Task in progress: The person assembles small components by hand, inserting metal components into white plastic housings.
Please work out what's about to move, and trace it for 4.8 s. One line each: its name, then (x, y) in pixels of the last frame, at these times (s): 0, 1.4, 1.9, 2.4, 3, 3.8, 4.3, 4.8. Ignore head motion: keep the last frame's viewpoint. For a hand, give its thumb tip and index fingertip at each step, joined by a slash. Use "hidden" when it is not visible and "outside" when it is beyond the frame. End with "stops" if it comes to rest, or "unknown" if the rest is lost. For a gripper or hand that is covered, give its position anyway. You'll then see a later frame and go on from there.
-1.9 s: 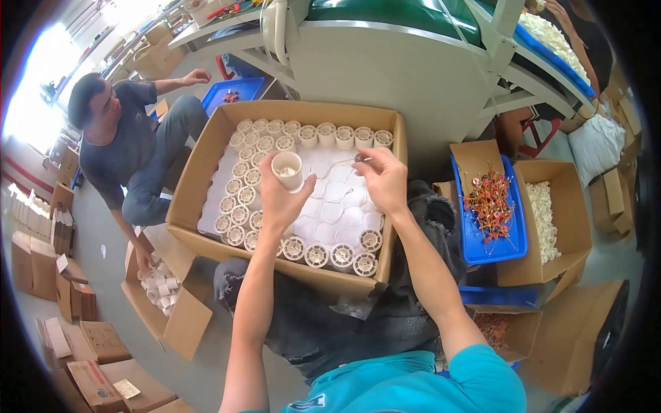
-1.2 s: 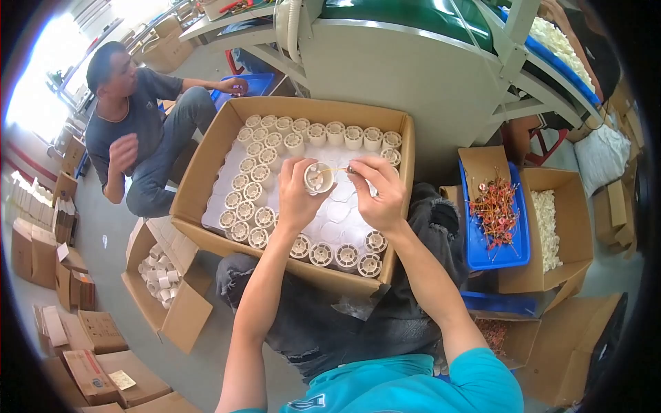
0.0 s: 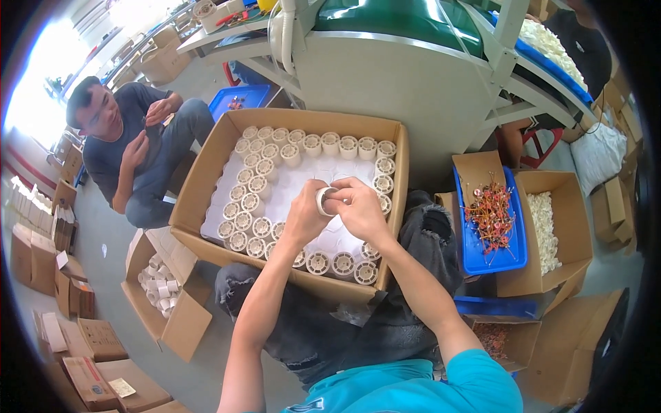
white plastic housing: (326, 200) (334, 39) outside stops
white plastic housing: (382, 204) (382, 204) (382, 204) (382, 204) (377, 208) (312, 187) (312, 202) (302, 190)
thin metal component with wire: hidden hidden hidden hidden hidden (364, 186) (356, 182) (348, 184)
left hand: (336, 205)/(324, 186) (348, 58)/(333, 20) outside (372, 237)/(377, 206) (384, 216)/(389, 193) (342, 196)/(337, 174) (337, 220)/(335, 196) (324, 193)/(306, 170)
right hand: (330, 207)/(326, 198) (355, 176)/(355, 164) (339, 191)/(339, 176) (420, 154)/(423, 142) (480, 191)/(481, 187) (372, 176)/(371, 167) (359, 184)/(358, 174) (354, 190)/(356, 176)

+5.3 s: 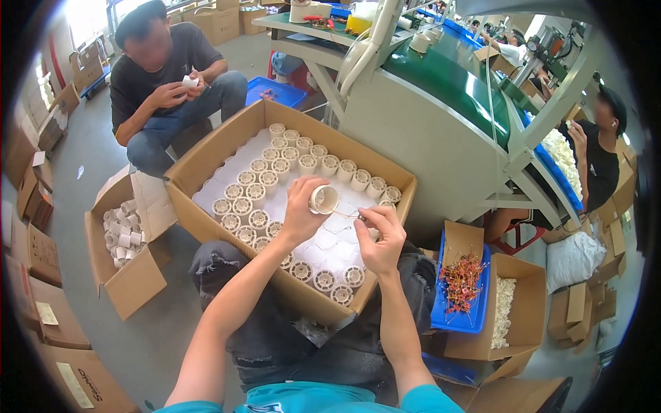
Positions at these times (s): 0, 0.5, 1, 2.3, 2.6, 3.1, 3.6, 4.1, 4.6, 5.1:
white plastic housing: (323, 199) (337, 213) (337, 219) (412, 80) (410, 49) (428, 58) hidden hidden hidden hidden
white plastic housing: (353, 277) (353, 277) (353, 277) (353, 277) (353, 277) (353, 277) (356, 273) (372, 214) (341, 195) (338, 214)
thin metal component with wire: hidden hidden hidden hidden hidden hidden hidden (489, 239) (380, 190) (351, 209)
left hand: (333, 206)/(326, 184) (340, 221)/(342, 199) (342, 230)/(343, 206) (412, 98)/(408, 61) (414, 53)/(409, 31) (357, 249)/(366, 216) (346, 288)/(358, 269) (359, 210)/(362, 202) (346, 202)/(347, 193) (338, 234)/(334, 222)
right hand: (358, 222)/(361, 211) (342, 220)/(342, 209) (339, 223)/(340, 212) (365, 216)/(373, 202) (361, 221)/(369, 207) (424, 214)/(428, 205) (464, 251)/(468, 247) (490, 246)/(491, 238) (381, 200)/(382, 189) (355, 211)/(355, 201)

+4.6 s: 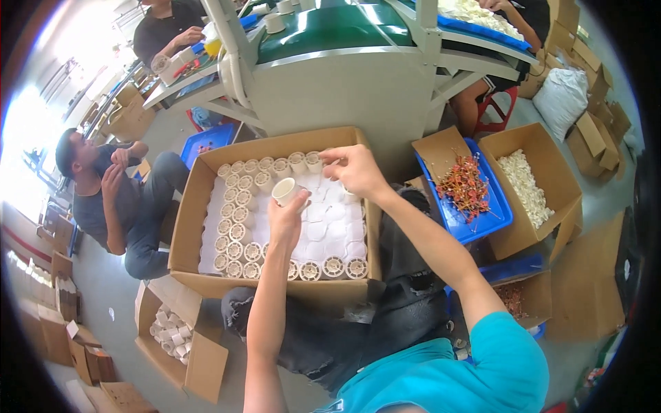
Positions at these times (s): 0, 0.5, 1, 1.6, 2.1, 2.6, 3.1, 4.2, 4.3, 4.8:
white plastic housing: (285, 192) (291, 209) (277, 199) (283, 200) (296, 201) (299, 205) (300, 207) (300, 208) (302, 207) (281, 41)
thin metal component with wire: (321, 162) (313, 193) (322, 175) (309, 190) (301, 203) hidden hidden hidden hidden hidden
left hand: (299, 193)/(298, 184) (310, 223)/(303, 214) (298, 203)/(278, 187) (300, 203)/(281, 190) (305, 209)/(295, 193) (308, 211)/(299, 194) (311, 211)/(300, 196) (311, 211)/(300, 198) (313, 210)/(301, 196) (288, 52)/(269, 29)
right hand: (327, 171)/(322, 160) (317, 193)/(313, 185) (331, 176)/(330, 165) (318, 190)/(315, 181) (306, 208)/(302, 201) (303, 210)/(298, 207) (303, 212)/(297, 205) (301, 211)/(294, 208) (303, 209)/(297, 204) (309, 193)/(305, 187)

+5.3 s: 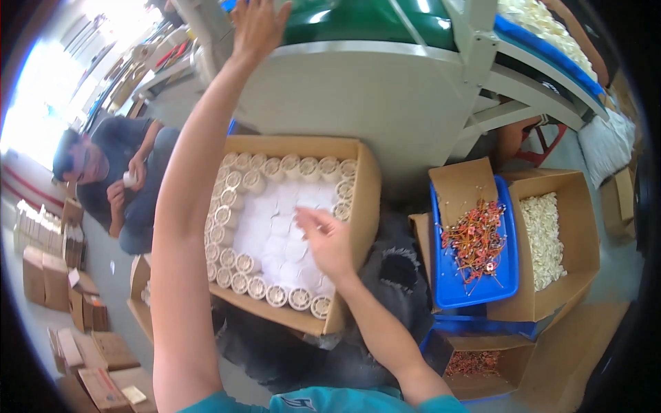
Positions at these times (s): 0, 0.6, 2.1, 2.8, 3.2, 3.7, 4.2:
white plastic housing: (239, 25) (218, 18) stops
white plastic housing: (338, 212) (334, 209) (250, 250) (260, 230) (259, 230) (271, 240) (277, 239)
thin metal component with wire: hidden hidden (294, 211) (289, 218) (280, 222) hidden hidden
left hand: (299, 15)/outside (341, 223)/(348, 195) (283, 262)/(280, 236) (281, 231)/(255, 205) (280, 230)/(257, 210) (288, 238)/(270, 221) (297, 240)/(276, 221)
right hand: (303, 217)/(299, 211) (429, 191)/(427, 181) (303, 208)/(297, 196) (301, 216)/(298, 209) (290, 222)/(284, 215) (280, 240)/(272, 232) (283, 243)/(278, 234)

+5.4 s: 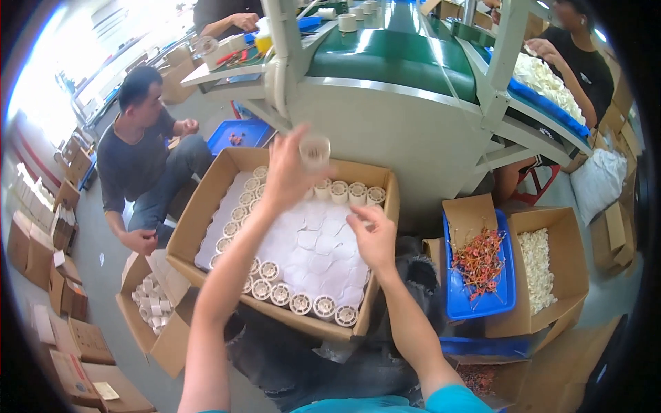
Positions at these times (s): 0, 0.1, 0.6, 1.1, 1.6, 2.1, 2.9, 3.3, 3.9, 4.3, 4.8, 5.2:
white plastic housing: (315, 151) (327, 89) (327, 63) (327, 40) (327, 40) (327, 40) (327, 40) (327, 40) (327, 40) hidden hidden hidden
white plastic housing: (373, 215) (373, 215) (373, 215) (373, 215) (365, 220) (306, 219) (312, 233) (324, 249) (287, 259) (293, 239) (303, 243) (304, 243)
thin metal component with wire: hidden hidden hidden hidden hidden hidden (473, 258) (481, 245) (329, 229) (346, 216) (322, 229) (312, 244)
left hand: (327, 168)/(308, 127) (340, 109)/(321, 70) (348, 49)/(330, 25) (370, 233)/(376, 205) (362, 222)/(361, 202) (305, 220)/(306, 215) (328, 238)/(323, 225) (341, 265)/(335, 237) (294, 277)/(310, 259) (312, 256)/(304, 232) (324, 250)/(307, 230) (321, 250)/(307, 230)
right hand: (346, 221)/(348, 209) (345, 226)/(347, 214) (343, 237)/(344, 221) (420, 206)/(425, 193) (484, 229)/(485, 222) (460, 258)/(458, 254) (473, 258)/(472, 251) (481, 247)/(479, 243) (334, 234)/(328, 219) (351, 221)/(350, 209) (328, 232)/(326, 222) (320, 245)/(315, 236)

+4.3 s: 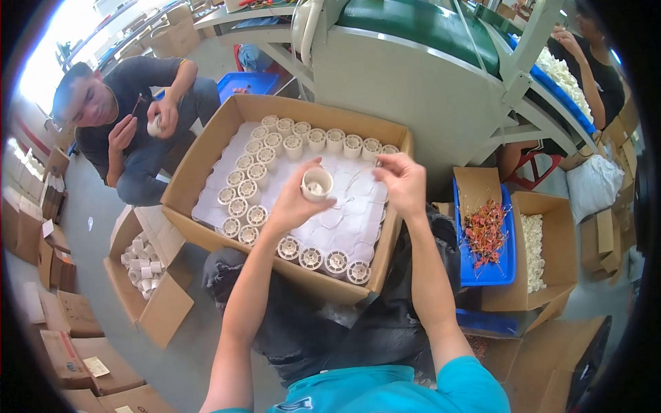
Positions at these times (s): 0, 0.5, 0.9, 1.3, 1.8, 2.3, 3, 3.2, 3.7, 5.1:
white plastic housing: (316, 184) (327, 189) (328, 190) (332, 196) (335, 199) (334, 199) outside hidden hidden outside
white plastic housing: (336, 262) (336, 262) (336, 262) (336, 262) (336, 262) (336, 262) (336, 262) (336, 262) (336, 262) (345, 192)
thin metal component with wire: (372, 166) (354, 173) (340, 188) hidden hidden hidden hidden hidden hidden hidden
left hand: (335, 205)/(327, 178) (346, 199)/(331, 176) (343, 199)/(331, 176) (344, 204)/(338, 181) (347, 209)/(340, 186) (344, 209)/(338, 188) (381, 11)/outside (379, 5)/outside (343, 269)/(345, 238) (358, 201)/(356, 184)
right hand: (376, 171)/(376, 159) (359, 177)/(360, 165) (348, 191)/(345, 180) (336, 201)/(332, 193) (336, 204)/(332, 195) (336, 202)/(330, 193) (360, 180)/(363, 166) (360, 182)/(364, 167) (387, 164)/(390, 152) (522, 208)/(523, 204)

